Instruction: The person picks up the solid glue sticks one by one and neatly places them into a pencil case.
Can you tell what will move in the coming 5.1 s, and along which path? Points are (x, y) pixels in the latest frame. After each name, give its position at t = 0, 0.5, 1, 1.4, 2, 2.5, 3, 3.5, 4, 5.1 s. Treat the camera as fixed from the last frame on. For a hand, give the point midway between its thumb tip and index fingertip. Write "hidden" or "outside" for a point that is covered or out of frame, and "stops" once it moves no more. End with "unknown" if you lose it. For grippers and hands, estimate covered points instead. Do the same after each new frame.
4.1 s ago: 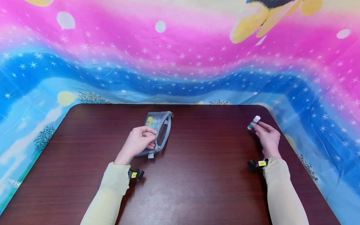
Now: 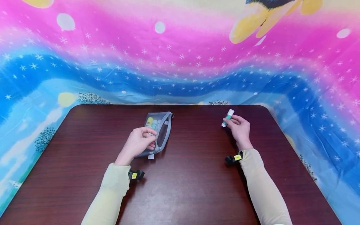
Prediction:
white and green glue stick: (228, 118) (221, 118) (217, 117) (214, 116) (210, 115) (205, 115) (201, 117) (196, 117) (191, 117) (178, 121)
right hand: (229, 118) (222, 117) (217, 116) (215, 115) (211, 114) (206, 114) (202, 116) (197, 117) (192, 117) (179, 121)

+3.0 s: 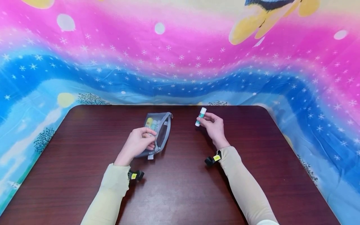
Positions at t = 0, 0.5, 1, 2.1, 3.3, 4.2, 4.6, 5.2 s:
white and green glue stick: (201, 117) (195, 118) (190, 118) (178, 122) (170, 125) (162, 129) stops
right hand: (201, 116) (196, 117) (191, 117) (179, 121) (172, 123) (171, 126) (173, 124) (179, 121)

